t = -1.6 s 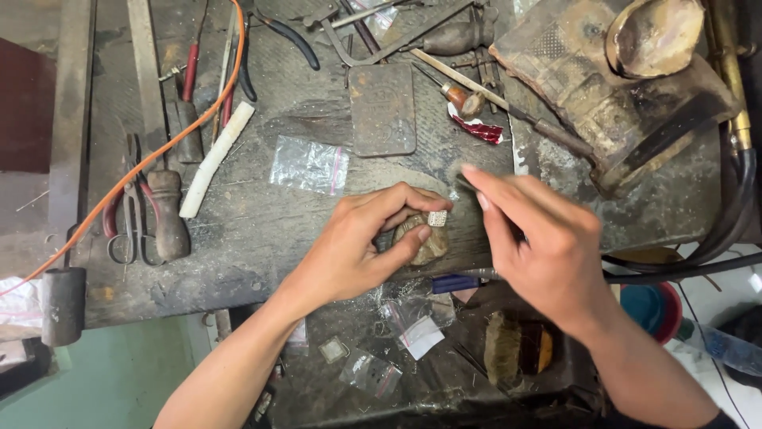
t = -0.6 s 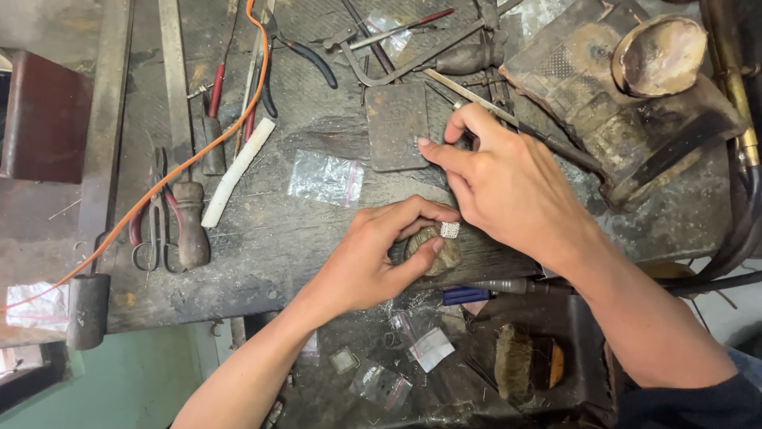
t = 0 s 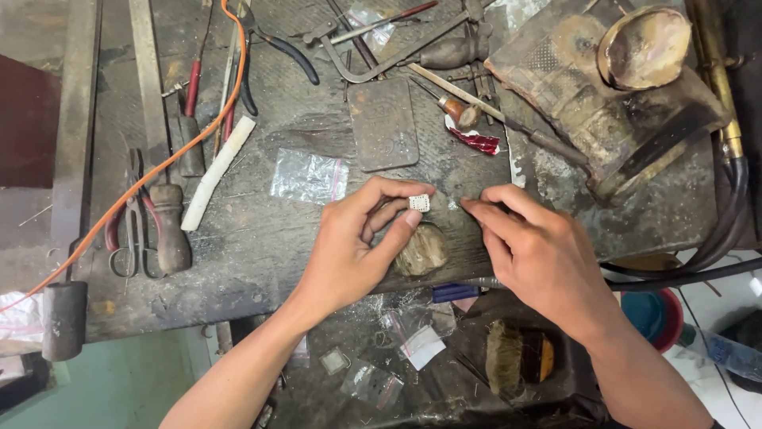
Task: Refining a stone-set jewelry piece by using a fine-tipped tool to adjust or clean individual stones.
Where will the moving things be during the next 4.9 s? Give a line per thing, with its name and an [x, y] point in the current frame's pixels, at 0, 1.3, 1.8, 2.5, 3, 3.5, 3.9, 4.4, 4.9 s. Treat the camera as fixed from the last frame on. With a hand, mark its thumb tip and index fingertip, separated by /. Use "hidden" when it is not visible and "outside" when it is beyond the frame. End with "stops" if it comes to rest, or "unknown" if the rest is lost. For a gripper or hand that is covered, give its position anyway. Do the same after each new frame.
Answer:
square stone-set silver ring: [419, 203] [437, 230] stops
thin fine-tipped metal tool: [458, 205] [466, 233] [452, 238] hidden hidden hidden hidden hidden hidden
left hand: [417, 216]/[426, 193] [430, 246]/[442, 221] [431, 246]/[435, 229] [432, 246]/[435, 230] [436, 246]/[435, 230] [435, 246]/[435, 230] [428, 243]/[436, 225] stops
right hand: [486, 225]/[468, 203] [491, 245]/[478, 228] [476, 254]/[458, 231] [469, 254]/[451, 232] [469, 254]/[449, 233] [467, 260]/[448, 236] [472, 257]/[457, 228] [432, 162]/[403, 144] [466, 207]/[447, 180]

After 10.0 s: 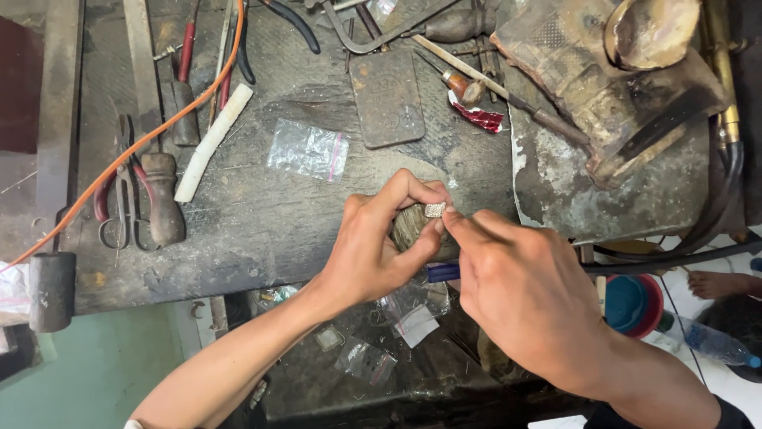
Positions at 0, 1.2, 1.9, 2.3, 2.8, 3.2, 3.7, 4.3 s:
thin fine-tipped metal tool: hidden [451, 208] [454, 221] [452, 219] hidden hidden hidden [486, 178]
left hand: [438, 226]/[437, 204] [437, 211]/[444, 188] [438, 221]/[453, 193] [437, 225]/[450, 196] [438, 226]/[452, 191] [441, 225]/[453, 192] [439, 223]/[456, 197] [438, 226]/[450, 196]
right hand: [467, 247]/[450, 208] [463, 217]/[453, 194] [464, 221]/[464, 212] [462, 216]/[459, 211] [464, 205]/[459, 211] [480, 204]/[458, 210] [476, 202]/[460, 220] [500, 179]/[494, 167]

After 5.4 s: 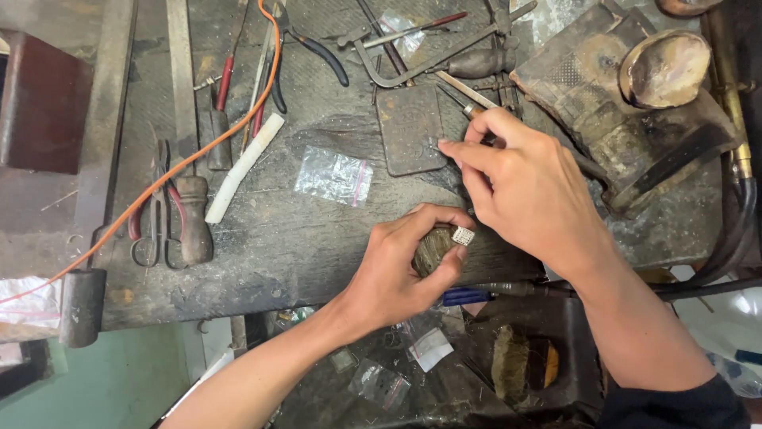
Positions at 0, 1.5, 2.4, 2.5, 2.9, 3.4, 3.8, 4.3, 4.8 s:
square stone-set silver ring: [463, 236] [443, 210] [445, 213] [445, 213] [459, 227] [464, 234] stops
thin fine-tipped metal tool: [438, 148] [481, 216] [481, 215] [481, 215] [488, 215] [484, 237] [481, 239] [478, 240] hidden
left hand: [458, 249]/[467, 223] [447, 221]/[448, 200] [448, 223]/[450, 202] [449, 223]/[451, 203] [460, 238]/[465, 213] [468, 247]/[470, 223] [469, 244]/[471, 225] [470, 247]/[467, 228] [470, 246]/[465, 230]
right hand: [465, 158]/[443, 144] [504, 235]/[487, 215] [498, 231]/[487, 214] [499, 230]/[488, 212] [507, 228]/[497, 213] [506, 248]/[494, 231] [500, 249]/[486, 229] [498, 248]/[480, 227] [497, 248]/[477, 228]

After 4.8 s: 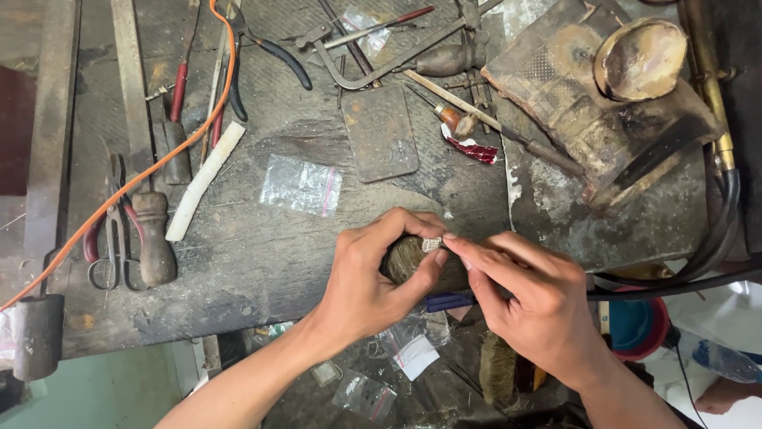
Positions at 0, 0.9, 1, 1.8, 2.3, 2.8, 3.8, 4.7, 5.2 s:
square stone-set silver ring: [431, 244] [430, 244] [430, 244] [430, 245] [429, 247] [428, 244] [429, 236] [425, 237] [408, 221]
thin fine-tipped metal tool: hidden hidden hidden hidden hidden hidden hidden [408, 151] [453, 207]
left hand: [441, 254]/[434, 238] [439, 254]/[434, 237] [439, 253]/[434, 237] [438, 253]/[436, 238] [438, 253]/[436, 241] [439, 254]/[432, 234] [432, 248]/[437, 222] [428, 248]/[435, 226] [418, 234]/[422, 210]
right hand: [470, 255]/[448, 236] [476, 253]/[452, 237] [475, 253]/[452, 237] [467, 260]/[446, 241] [479, 268]/[453, 245] [472, 268]/[447, 238] [475, 251]/[448, 226] [436, 166]/[412, 151] [478, 225]/[455, 198]

